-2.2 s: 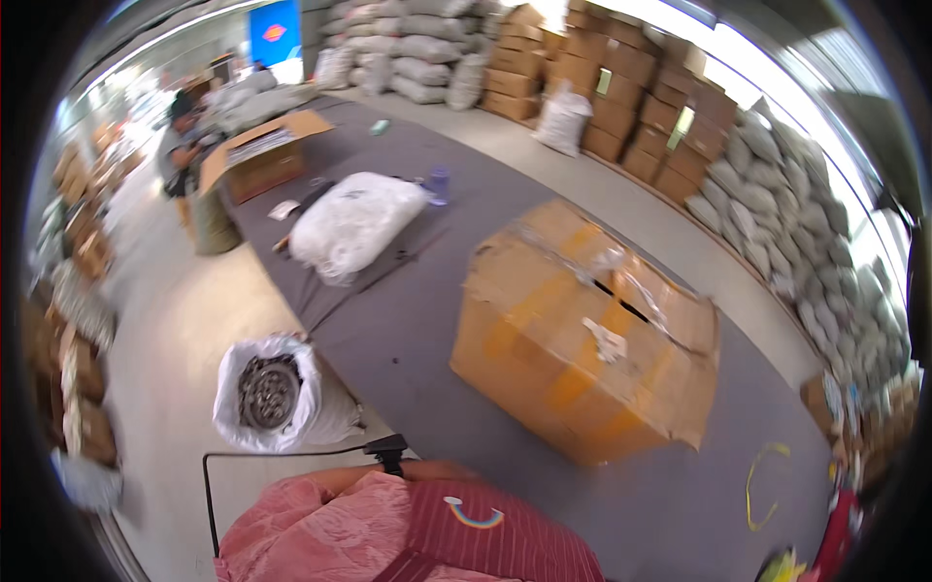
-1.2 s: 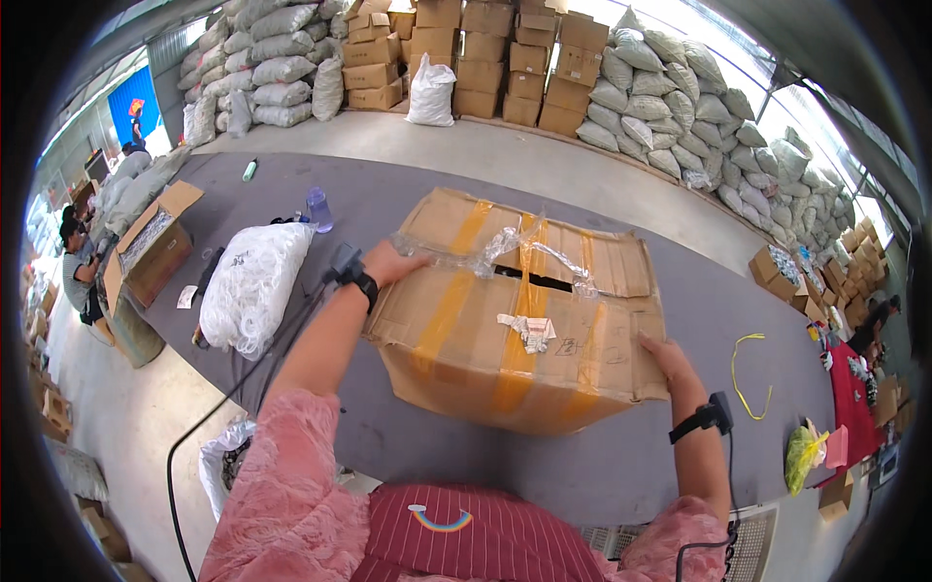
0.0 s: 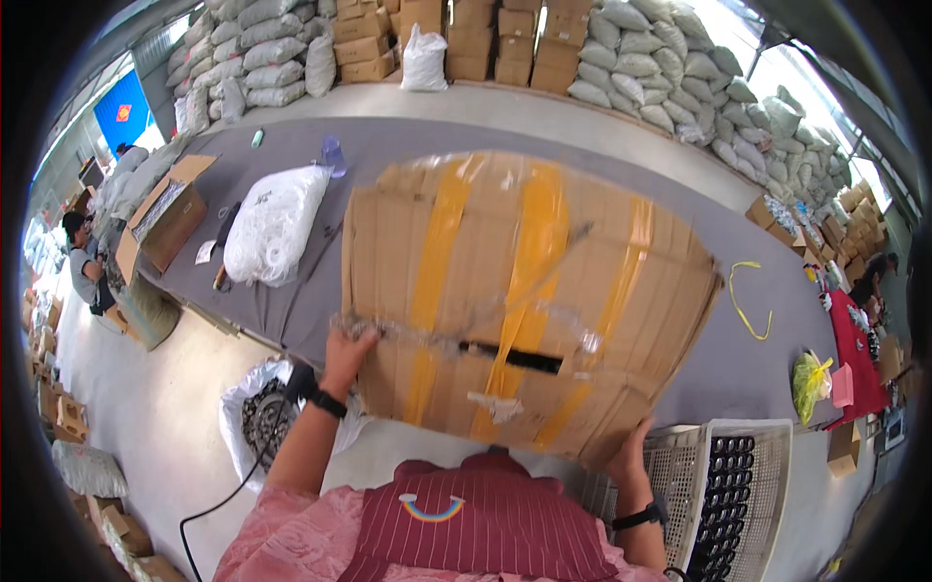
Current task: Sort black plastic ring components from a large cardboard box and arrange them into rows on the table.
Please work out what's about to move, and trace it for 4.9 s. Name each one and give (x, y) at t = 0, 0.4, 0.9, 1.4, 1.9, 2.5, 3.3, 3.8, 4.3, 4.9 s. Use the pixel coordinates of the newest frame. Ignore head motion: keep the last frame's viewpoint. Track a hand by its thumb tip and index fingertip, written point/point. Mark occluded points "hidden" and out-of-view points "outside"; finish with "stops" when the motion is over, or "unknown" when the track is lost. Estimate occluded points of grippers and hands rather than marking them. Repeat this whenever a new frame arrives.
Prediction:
large cardboard box with yellow tape: (517, 306) (515, 325) (526, 278) (533, 200) (539, 150) (542, 130) (552, 126) (555, 124) (540, 131) (540, 131)
small dark scissors: (328, 235) (328, 235) (328, 235) (328, 235) (328, 235) (328, 235) (328, 235) (328, 235) (328, 235) (452, 216)
left hand: (378, 333)/(367, 317) (378, 390)/(365, 368) (391, 335)/(379, 321) (422, 252)/(411, 248) (453, 182)/(446, 180) (471, 145)/(469, 148) (488, 145)/(471, 141) (476, 169)/(459, 162) (394, 215)/(390, 215) (414, 217)/(413, 217)
right hand: (647, 416)/(623, 404) (621, 450)/(598, 430) (624, 404)/(609, 386) (626, 294)/(610, 287) (617, 218)/(606, 218) (615, 191)/(599, 191) (617, 191)/(610, 195) (583, 213)/(597, 209) (555, 243)/(574, 231) (545, 242)/(557, 234)

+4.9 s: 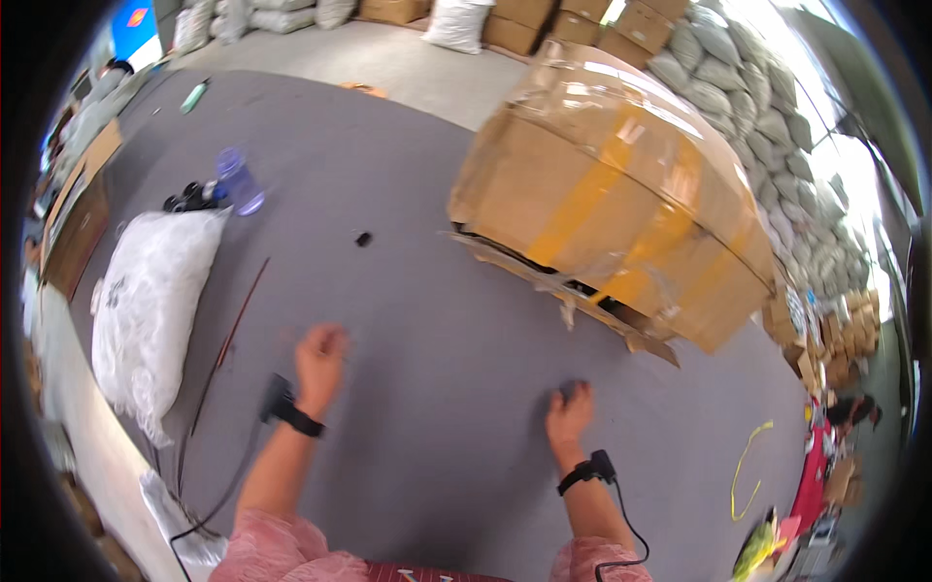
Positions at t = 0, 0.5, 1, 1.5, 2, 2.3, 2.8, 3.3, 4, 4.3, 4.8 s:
small dark scissors: (406, 355) (555, 350) (560, 314) (574, 332) (588, 352) (586, 342) (566, 334) hidden hidden hidden hidden
strip of clear tape: hidden (617, 278) (617, 278) (617, 278) (617, 278) (617, 278) (612, 288) (608, 292) (612, 301) (575, 334) (562, 375)
left hand: (336, 341)/(336, 338) (546, 337)/(557, 326) (565, 301)/(568, 294) (562, 313)/(562, 307) (551, 333)/(563, 320) (530, 302)/(526, 289) (525, 314)/(512, 318) (518, 322)/(506, 323) (516, 319)/(504, 323) (515, 320)/(501, 322) (520, 323)/(517, 318)
right hand: (546, 396)/(568, 382) (576, 345)/(562, 340) (578, 306)/(563, 309) (565, 298)/(563, 307) (583, 348)/(574, 348) (582, 335)/(575, 337) (571, 333)/(561, 342) (566, 334)/(560, 347) (638, 367)/(629, 373) (531, 412)/(539, 420) (515, 458)/(514, 466)

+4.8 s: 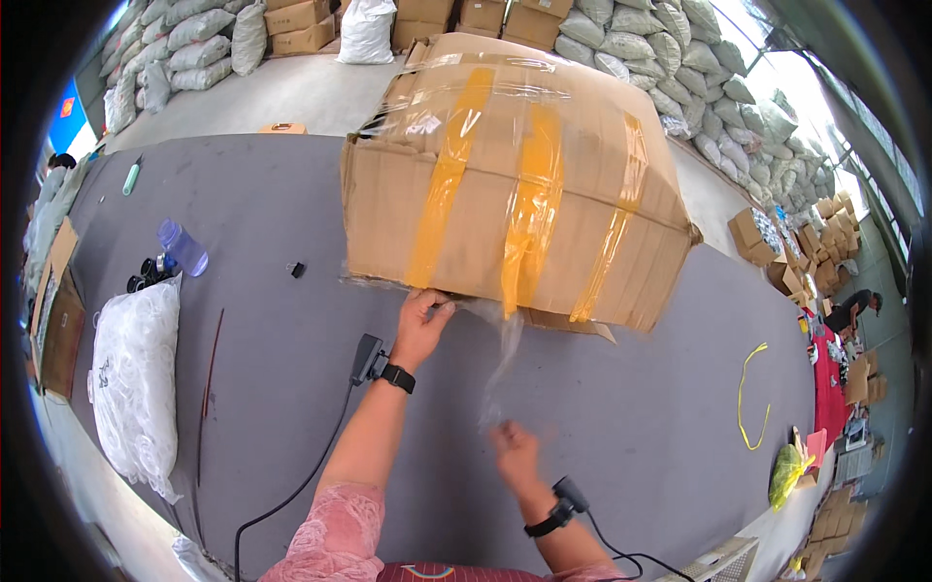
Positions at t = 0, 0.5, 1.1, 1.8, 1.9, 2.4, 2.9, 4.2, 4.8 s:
large cardboard box with yellow tape: (515, 182) (515, 182) (515, 195) (520, 205) (520, 206) (515, 218) (529, 213) (520, 215) (515, 222)
small dark scissors: hidden (506, 456) (577, 403) hidden hidden hidden (611, 360) hidden hidden
strip of clear tape: (507, 346) (447, 411) (471, 368) (499, 381) (503, 383) (526, 392) (526, 392) (526, 392) hidden
left hand: (456, 307)/(453, 303) (448, 325)/(449, 314) (439, 330)/(445, 317) (439, 320)/(439, 312) (437, 323)/(436, 317) (430, 354)/(432, 346) (338, 290)/(323, 272) (409, 299)/(396, 267) (378, 295)/(374, 270)
right hand: (491, 437)/(493, 446) (493, 452)/(501, 451) (570, 397)/(567, 397) (488, 334)/(491, 323) (498, 340)/(500, 325) (512, 398)/(504, 379) (596, 359)/(589, 352) (581, 314)/(588, 292) (626, 359)/(627, 353)

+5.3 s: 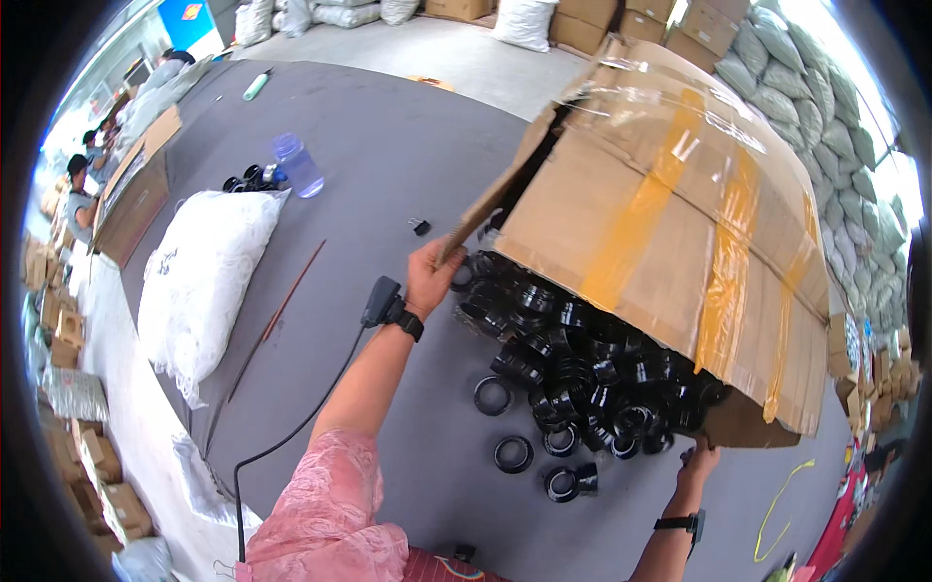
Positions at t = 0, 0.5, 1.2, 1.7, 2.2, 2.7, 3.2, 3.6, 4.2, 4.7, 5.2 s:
large cardboard box with yellow tape: (663, 240) (687, 267) stops
small dark scissors: hidden (673, 501) (549, 539) (465, 539) hidden hidden hidden hidden hidden hidden hidden
black plastic ring: (463, 553) (463, 553) (463, 553) (463, 553) (463, 553) (465, 557) (445, 536) (442, 554) (439, 570) stops
black plastic ring: (513, 454) (513, 454) (513, 454) (513, 454) (513, 454) (513, 454) (513, 454) (513, 454) (513, 454) (513, 454) (486, 508)
black plastic ring: (492, 394) (492, 394) (492, 394) (492, 394) (492, 394) (492, 394) (492, 394) (492, 394) (492, 394) (492, 394) (473, 457)
left hand: (460, 252)/(458, 239) (458, 322)/(436, 277) (427, 548)/(433, 525) (414, 524)/(424, 525) (219, 280)/(238, 258) (441, 563)/(464, 552) (431, 542)/(430, 534) (433, 570)/(444, 543) (432, 542)/(438, 523) (575, 442)/(591, 413) (539, 479)/(545, 470)
right hand: (700, 433)/(704, 430) (685, 485)/(687, 482) (558, 532)/(552, 533) (459, 544)/(457, 539) (476, 581)/(479, 575) outside outside (561, 501)/(591, 491) (580, 458)/(581, 453) (602, 465)/(607, 454) (590, 523)/(592, 515)

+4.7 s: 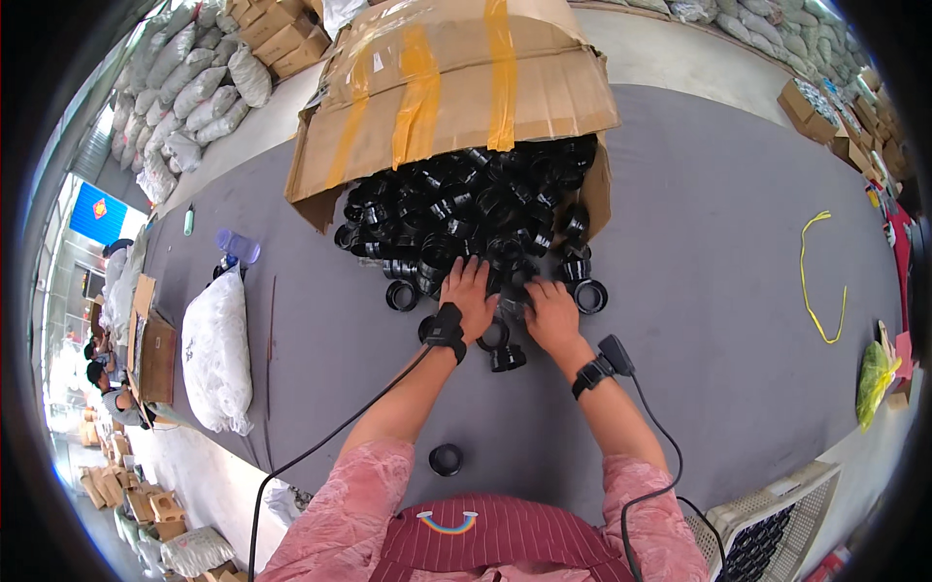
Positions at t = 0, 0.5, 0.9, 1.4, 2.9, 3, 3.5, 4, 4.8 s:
black plastic ring: (431, 330) (449, 388) (463, 430) (453, 433) stops
black plastic ring: (492, 333) (492, 333) (538, 418) (516, 438) (503, 450) stops
black plastic ring: (507, 358) (507, 358) (548, 412) (528, 432) (539, 424) stops
black plastic ring: hidden (543, 350) (515, 396) stops
black plastic ring: hidden (510, 279) (510, 279) (510, 279) (506, 277) (515, 293) (544, 369) (482, 334) (482, 334)
black plastic ring: hidden (474, 347) (452, 373) stops
black plastic ring: hidden hidden (450, 339) (450, 339) (450, 341) (447, 341) (437, 388) (437, 415) (437, 415)
black plastic ring: (402, 295) (416, 346) (418, 347) (418, 347) (416, 350) hidden hidden hidden hidden
black plastic ring: hidden (452, 304) (452, 304) (452, 304) (452, 304) (457, 302) (450, 295) (444, 332) hidden
left hand: (494, 296)/(485, 264) (470, 337)/(473, 328) (459, 423)/(457, 406) (524, 452)/(528, 411) (463, 358)/(454, 326) (457, 299)/(438, 264) (443, 338)/(451, 310) (440, 341)/(440, 311) (428, 291)/(417, 272)
right hand: (532, 304)/(528, 292) (559, 363)/(562, 357) (549, 426)/(555, 416) (528, 446)/(531, 441) (513, 301)/(521, 293) (522, 319)/(528, 312) (554, 368)/(562, 359) (479, 283)/(479, 262) (507, 276)/(517, 253)

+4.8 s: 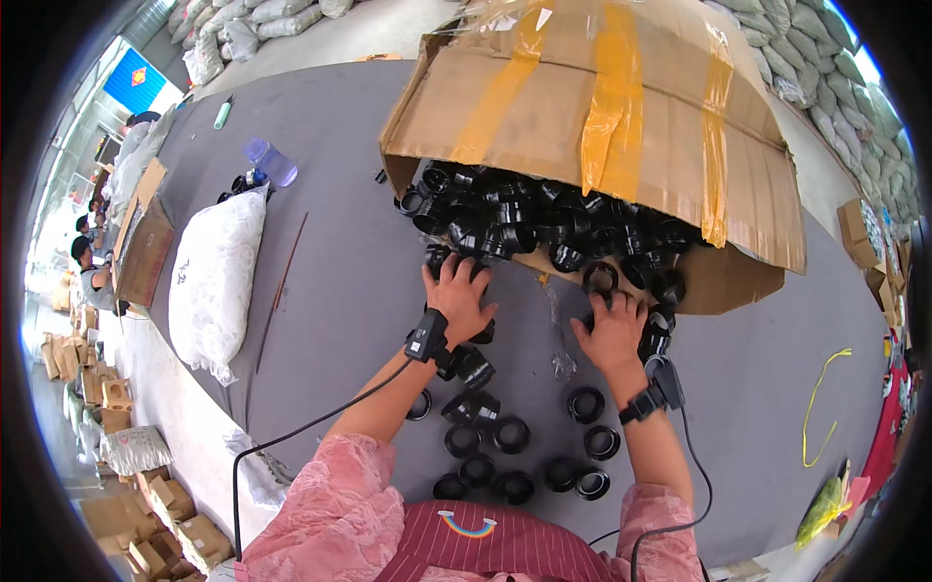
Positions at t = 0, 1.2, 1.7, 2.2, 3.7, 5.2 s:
strip of clear tape: (562, 359) (563, 303) (580, 302) hidden (566, 285) hidden
left hand: (492, 303)/(486, 277) (515, 264)/(522, 261) (514, 268)/(518, 264) (514, 268)/(518, 265) (516, 268)/(518, 266) (519, 280)/(518, 273)
right hand: (582, 318)/(600, 298) (542, 327)/(558, 301) (523, 311)/(556, 277) (526, 307)/(561, 280) (576, 304)/(579, 301) (538, 311)/(555, 284)

